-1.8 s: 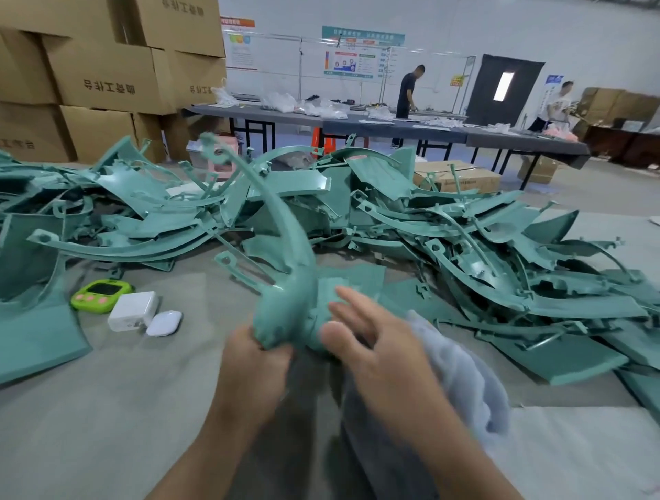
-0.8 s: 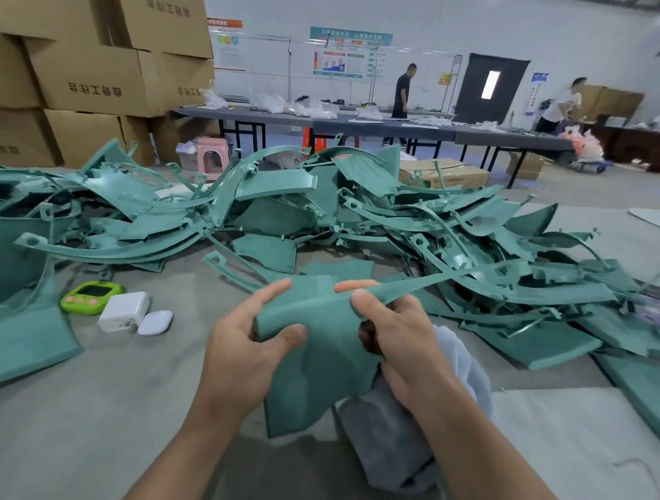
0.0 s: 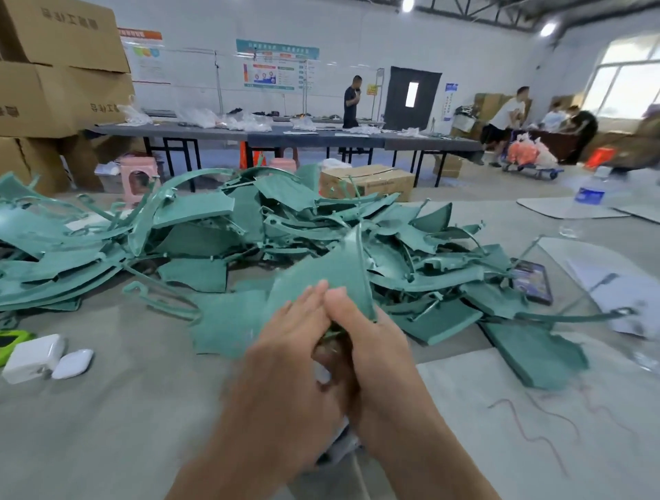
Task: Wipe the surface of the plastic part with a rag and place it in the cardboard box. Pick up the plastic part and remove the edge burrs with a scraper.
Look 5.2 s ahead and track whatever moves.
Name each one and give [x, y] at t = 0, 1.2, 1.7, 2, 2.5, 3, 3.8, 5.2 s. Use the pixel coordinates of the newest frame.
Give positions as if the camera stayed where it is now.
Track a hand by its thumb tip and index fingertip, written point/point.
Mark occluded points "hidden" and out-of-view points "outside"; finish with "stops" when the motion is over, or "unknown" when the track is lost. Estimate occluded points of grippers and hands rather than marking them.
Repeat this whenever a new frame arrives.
blue-grey rag: [335, 438] [335, 438] [335, 438] [335, 438] [335, 438] [335, 438] [335, 438] [381, 318]
green plastic part with curved arm: [227, 322] [227, 322] [227, 322] [227, 322] [227, 322] [219, 323] [190, 275] [199, 329]

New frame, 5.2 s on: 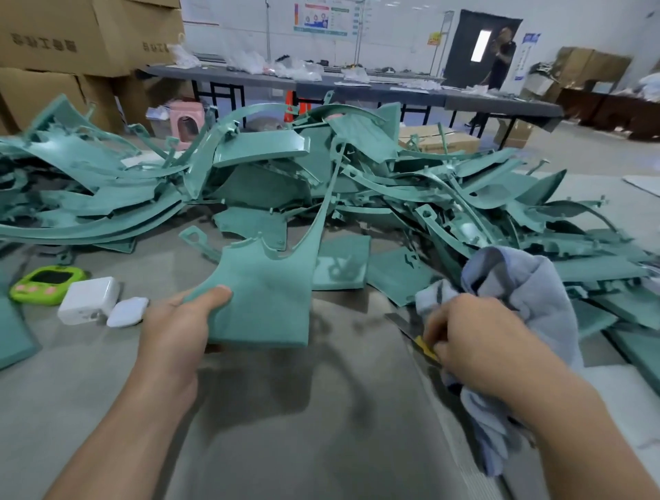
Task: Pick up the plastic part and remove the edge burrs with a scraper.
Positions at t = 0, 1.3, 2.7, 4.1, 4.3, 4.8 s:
blue-grey rag: [516, 314] [526, 334] stops
green plastic part with curved arm: [266, 294] [299, 301] [288, 285] [292, 303] [279, 303] [280, 308]
yellow-handled scraper: [423, 345] [368, 298] [343, 291] [391, 272] [357, 288] [389, 294]
left hand: [229, 291]/[227, 294] [302, 341]/[288, 282] [282, 307]/[284, 323] [265, 296]/[265, 307] [272, 312]/[268, 292] [266, 296]/[272, 288]
right hand: [446, 354]/[436, 348] [374, 319]/[369, 334] [351, 300]/[365, 326] [391, 282]/[387, 308] [358, 303]/[360, 332] [395, 293]/[401, 326]

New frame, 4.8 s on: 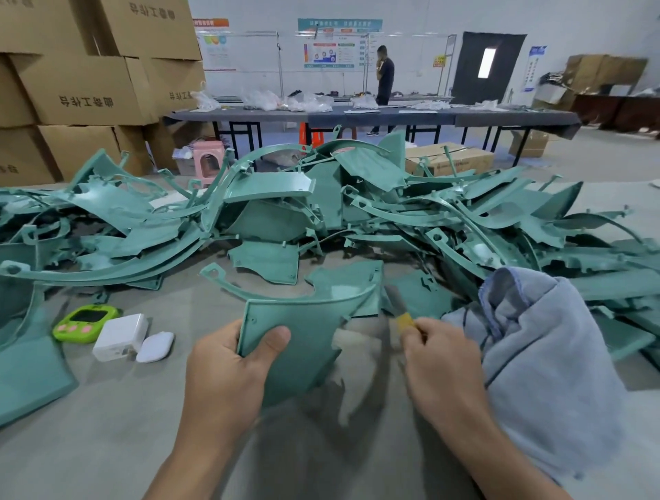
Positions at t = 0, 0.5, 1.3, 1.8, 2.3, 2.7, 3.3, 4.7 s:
green plastic part with curved arm: [296, 340] [294, 347] [268, 360] [270, 358] [279, 343] [283, 347] [291, 343] [268, 344]
yellow-handled scraper: [403, 320] [380, 304] [379, 321] [427, 307] [370, 315] [399, 312] [377, 337] [406, 299]
left hand: [284, 327]/[288, 319] [277, 330]/[284, 325] [249, 333]/[252, 333] [251, 332]/[252, 332] [260, 330]/[259, 318] [263, 335]/[263, 322] [285, 356]/[286, 346] [236, 369]/[261, 338]
right hand: [410, 319]/[418, 352] [381, 316]/[390, 348] [386, 331]/[393, 354] [431, 311]/[438, 336] [374, 329]/[384, 356] [402, 314]/[412, 345] [389, 351]/[399, 374] [400, 316]/[395, 333]

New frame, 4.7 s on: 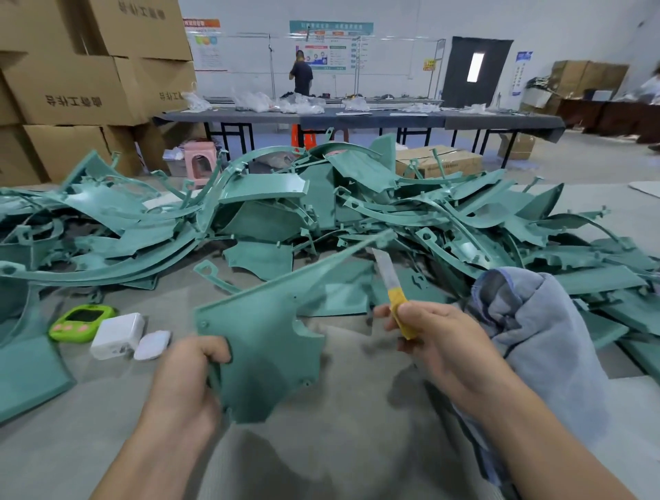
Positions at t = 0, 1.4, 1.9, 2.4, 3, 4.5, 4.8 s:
green plastic part with curved arm: [263, 340] hidden hidden [256, 364] [297, 356] [304, 359] [307, 359]
yellow-handled scraper: [396, 295] [406, 290] [370, 299] [384, 299] [356, 323] [357, 356] [361, 354]
right hand: [391, 312]/[385, 327] [415, 298]/[416, 331] [372, 310]/[388, 337] [387, 304]/[402, 335] [357, 337]/[354, 352] [362, 359]/[369, 378] [372, 359]/[386, 376]

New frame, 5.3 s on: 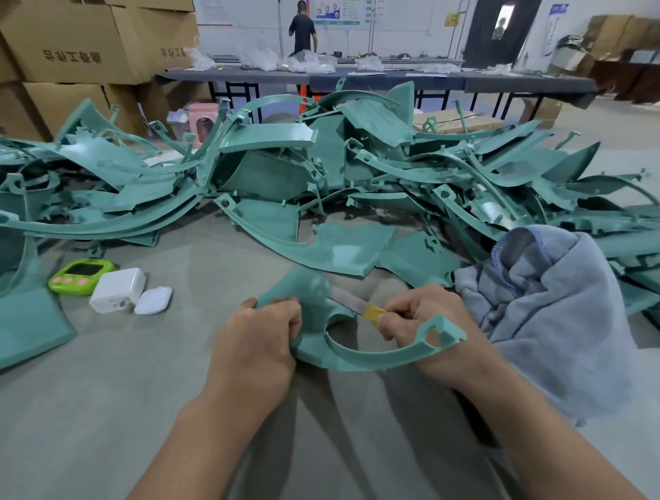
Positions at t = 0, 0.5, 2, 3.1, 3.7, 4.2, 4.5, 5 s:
green plastic part with curved arm: [309, 318] [309, 317] [288, 284] stops
yellow-handled scraper: [369, 311] [366, 311] [358, 285] [370, 288] [381, 296] [394, 263] [370, 289] [370, 279]
left hand: [266, 347]/[279, 338] [265, 351]/[278, 338] [268, 326]/[282, 289] [258, 325]/[268, 300] [266, 329]/[278, 294] [265, 326]/[274, 301] [262, 328]/[274, 299] [264, 321]/[276, 289]
right hand: [380, 321]/[400, 335] [376, 318]/[378, 337] [364, 295]/[356, 323] [374, 301]/[386, 330] [388, 314]/[402, 340] [388, 281]/[381, 305] [376, 297]/[377, 327] [373, 292]/[370, 323]

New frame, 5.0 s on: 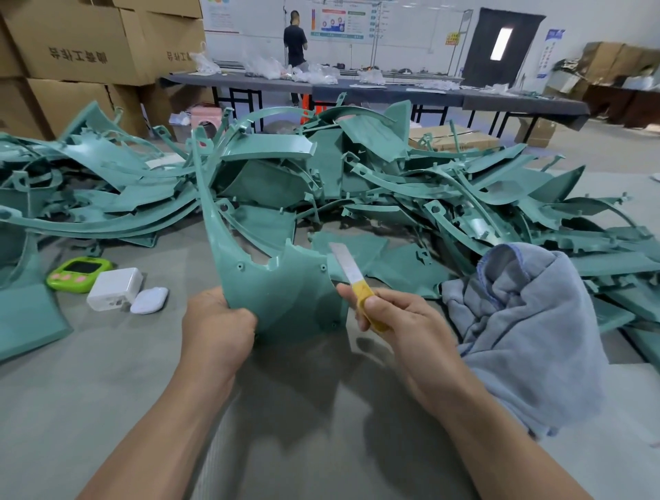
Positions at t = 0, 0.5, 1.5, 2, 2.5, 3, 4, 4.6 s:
green plastic part with curved arm: [286, 291] [286, 291] [300, 298] [281, 292] [277, 286] [328, 317] [305, 285] [312, 279]
yellow-handled scraper: [360, 287] [363, 287] [386, 268] [375, 277] [374, 285] [378, 273] [403, 272] [375, 277]
left hand: [257, 323]/[270, 293] [254, 326]/[267, 297] [269, 297]/[283, 293] [243, 286]/[256, 281] [242, 281]/[254, 272] [303, 312]/[312, 309] [267, 281]/[272, 281] [288, 283]/[297, 288]
right hand: [363, 299]/[359, 328] [365, 296]/[370, 323] [388, 281]/[374, 301] [381, 287]/[385, 310] [377, 296]/[372, 318] [377, 283]/[365, 296] [409, 284]/[407, 308] [374, 294]/[367, 304]

